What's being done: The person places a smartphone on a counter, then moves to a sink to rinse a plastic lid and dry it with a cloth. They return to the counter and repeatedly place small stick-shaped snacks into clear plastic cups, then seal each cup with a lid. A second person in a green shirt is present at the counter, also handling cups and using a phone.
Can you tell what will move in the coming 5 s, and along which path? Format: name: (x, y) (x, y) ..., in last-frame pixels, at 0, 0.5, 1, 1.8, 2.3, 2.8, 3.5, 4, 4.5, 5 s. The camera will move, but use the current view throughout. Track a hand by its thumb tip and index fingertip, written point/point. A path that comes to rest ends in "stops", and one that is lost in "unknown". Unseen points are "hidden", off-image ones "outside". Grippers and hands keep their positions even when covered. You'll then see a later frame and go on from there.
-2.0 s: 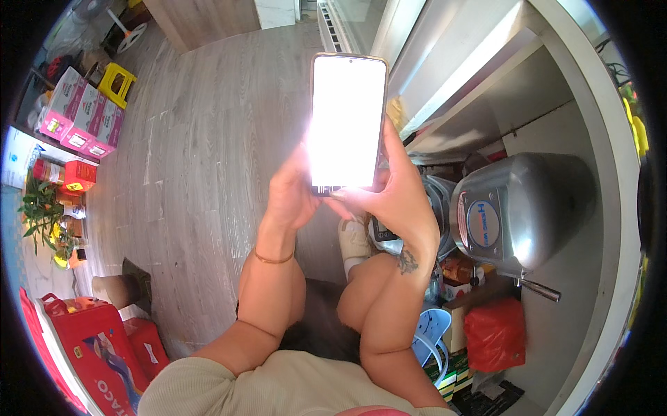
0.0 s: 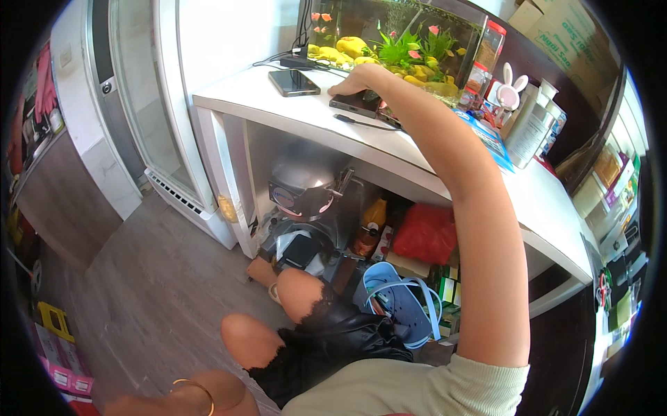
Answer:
square-cornered smartphone in teal case: (355, 103) (367, 64) (152, 171) (217, 227) (227, 227) (217, 230) (226, 228) (205, 225) (161, 146) (345, 114)
right hand: (330, 93)/(350, 86) (356, 41)/(357, 59) (146, 172)/(164, 135) (229, 239)/(229, 194) (237, 208)/(234, 198) (226, 244)/(221, 200) (229, 239)/(229, 203) (208, 259)/(219, 208) (150, 188)/(172, 135) (335, 128)/(365, 116)

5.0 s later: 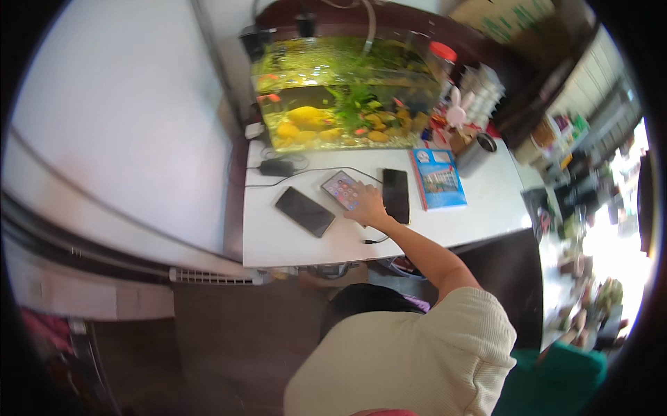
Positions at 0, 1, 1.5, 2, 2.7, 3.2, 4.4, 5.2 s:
left hand: (290, 342)/(297, 341) outside/(289, 411) outside outside (99, 409)/(99, 403) unknown
right hand: (348, 213)/(358, 184) (246, 329)/(246, 326) (181, 312)/(184, 310) (162, 354)/(166, 352) (166, 380)/(170, 380) (154, 381)/(159, 380) outside/(184, 414) outside

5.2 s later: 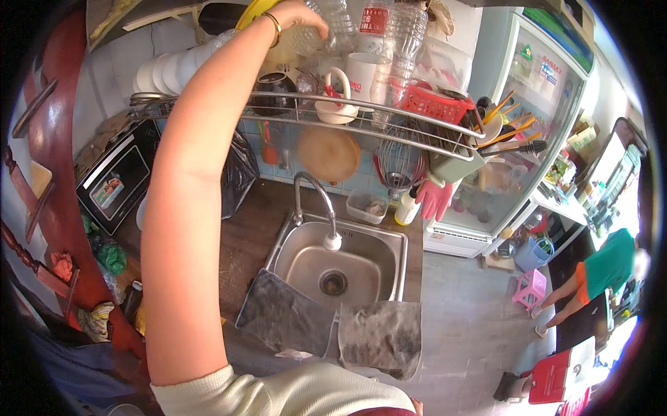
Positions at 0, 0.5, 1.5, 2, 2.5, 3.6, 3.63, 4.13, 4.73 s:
clear measuring cup: (305, 36) (304, 60) (376, 334) (377, 343) (372, 346) (372, 346) (372, 346) (350, 334) (217, 271)
left hand: (327, 31)/(318, 27) (283, 69)/(287, 34) (351, 325)/(365, 332) (335, 326)/(330, 313) (440, 324)/(434, 311) (413, 391)/(407, 385) (414, 389)/(407, 383) (383, 357)/(380, 324) (236, 273)/(212, 253)
right hand: (407, 397)/(403, 395) (424, 373)/(421, 375) (364, 351)/(393, 320) (380, 367)/(403, 334) (486, 358)/(486, 355) (458, 346)/(455, 343) (456, 347)/(453, 343) (430, 337)/(427, 332) (477, 103)/(476, 99)

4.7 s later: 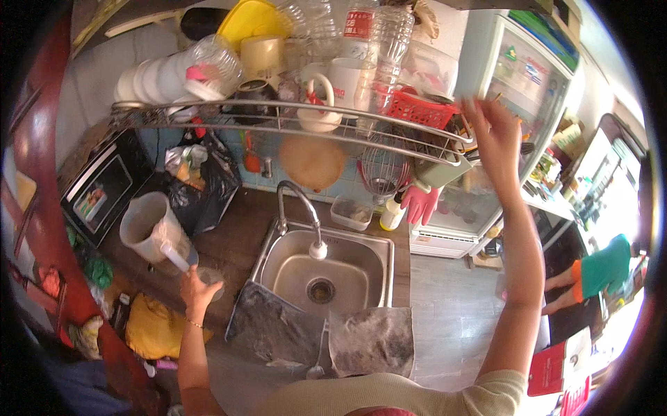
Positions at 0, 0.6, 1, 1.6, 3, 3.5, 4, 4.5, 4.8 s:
clear measuring cup: (206, 283) (219, 287) (225, 283) hidden hidden hidden hidden hidden hidden
beige cloth: hidden (443, 9) (564, 115) (606, 268) (522, 351) (550, 349) (579, 311) (603, 303) (611, 300)
left hand: (225, 284)/(201, 264) (229, 289)/(206, 268) (235, 273)/(220, 259) (596, 254)/(590, 248) (499, 332)/(499, 322) (538, 341)/(539, 342) (558, 310)/(560, 309) (588, 319)/(590, 316) (598, 308)/(598, 310)
right hand: (470, 105)/(468, 100) (456, 13)/(465, 21) (590, 76)/(586, 83) unknown

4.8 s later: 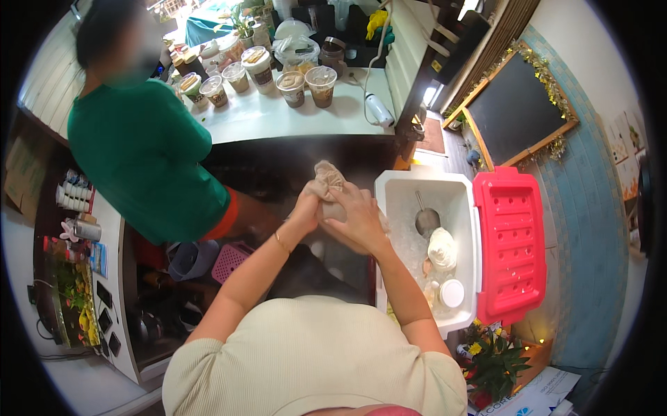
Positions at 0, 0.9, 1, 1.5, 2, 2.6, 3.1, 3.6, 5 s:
beige cloth: (332, 193) (324, 81) stops
plastic cup of cream-topped coffee: (292, 88) (281, 92) (270, 98) (256, 102) (263, 102) hidden hidden hidden (261, 98)
round white paper liner: hidden hidden hidden (287, 30) (263, 94) (270, 104) stops
bunch of stick-shaped snacks: hidden hidden hidden hidden hidden hidden (300, 69) (270, 75) (263, 99)
left hand: (326, 189)/(331, 182) (297, 106)/(271, 100) (288, 112)/(262, 107) (276, 118)/(251, 112) (274, 111)/(257, 107) (258, 119)/(260, 123) (256, 114)/(258, 120) (259, 115)/(260, 120) (257, 114)/(254, 104)
right hand: (336, 206)/(335, 189) (308, 50)/(307, 51) (303, 39)/(301, 39) (305, 18)/(302, 18) (279, 89)/(282, 91) (306, 72)/(305, 69) (304, 71)/(306, 68) (275, 75)/(275, 74) (273, 99)/(267, 96)

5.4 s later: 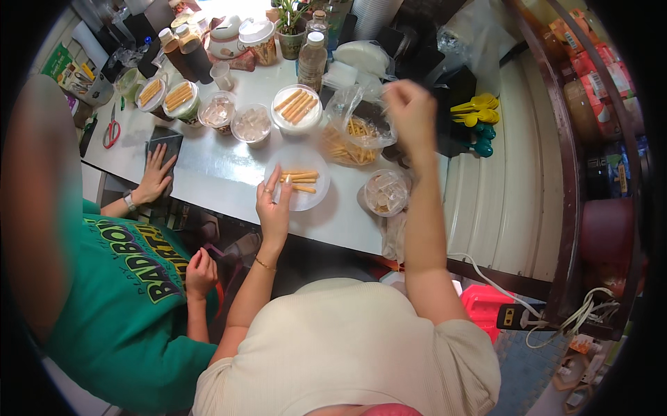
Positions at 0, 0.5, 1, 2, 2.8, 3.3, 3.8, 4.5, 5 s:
plastic cup of cream-topped coffee: (297, 181) (297, 181) (297, 181) (297, 181) (301, 182) (301, 174) (298, 176) (235, 169) (235, 169)
round white paper liner: (297, 177) (297, 178) (302, 176) (297, 173) (302, 177) (301, 170) (296, 174) (233, 166) (233, 166)
bunch of stick-shaped snacks: (299, 181) (299, 181) (299, 181) (299, 181) (299, 181) (299, 181) (292, 175) (230, 165) (230, 165)
clear plastic lid: hidden hidden (401, 81) (294, 176) (302, 177) (301, 170) (296, 174) (233, 165) (233, 165)
plastic cup of iced coffee: (385, 193) (385, 193) (385, 193) (385, 193) (385, 193) (385, 193) (385, 193) (385, 193) (339, 197)
left hand: (288, 183)/(278, 165) (294, 178)/(285, 164) (297, 177)/(284, 163) (272, 171)/(277, 175) (282, 174)/(287, 178) (284, 163)/(284, 160) (248, 166)/(255, 175) (369, 230)/(347, 180) (354, 216)/(317, 175)
right hand: (383, 99)/(382, 95) (384, 121)/(382, 93) (406, 95)/(404, 85) (295, 203)/(290, 156) (300, 197)/(290, 162) (298, 196)/(292, 157) (286, 193)/(290, 154) (418, 80)/(414, 77) (376, 59)/(378, 56)

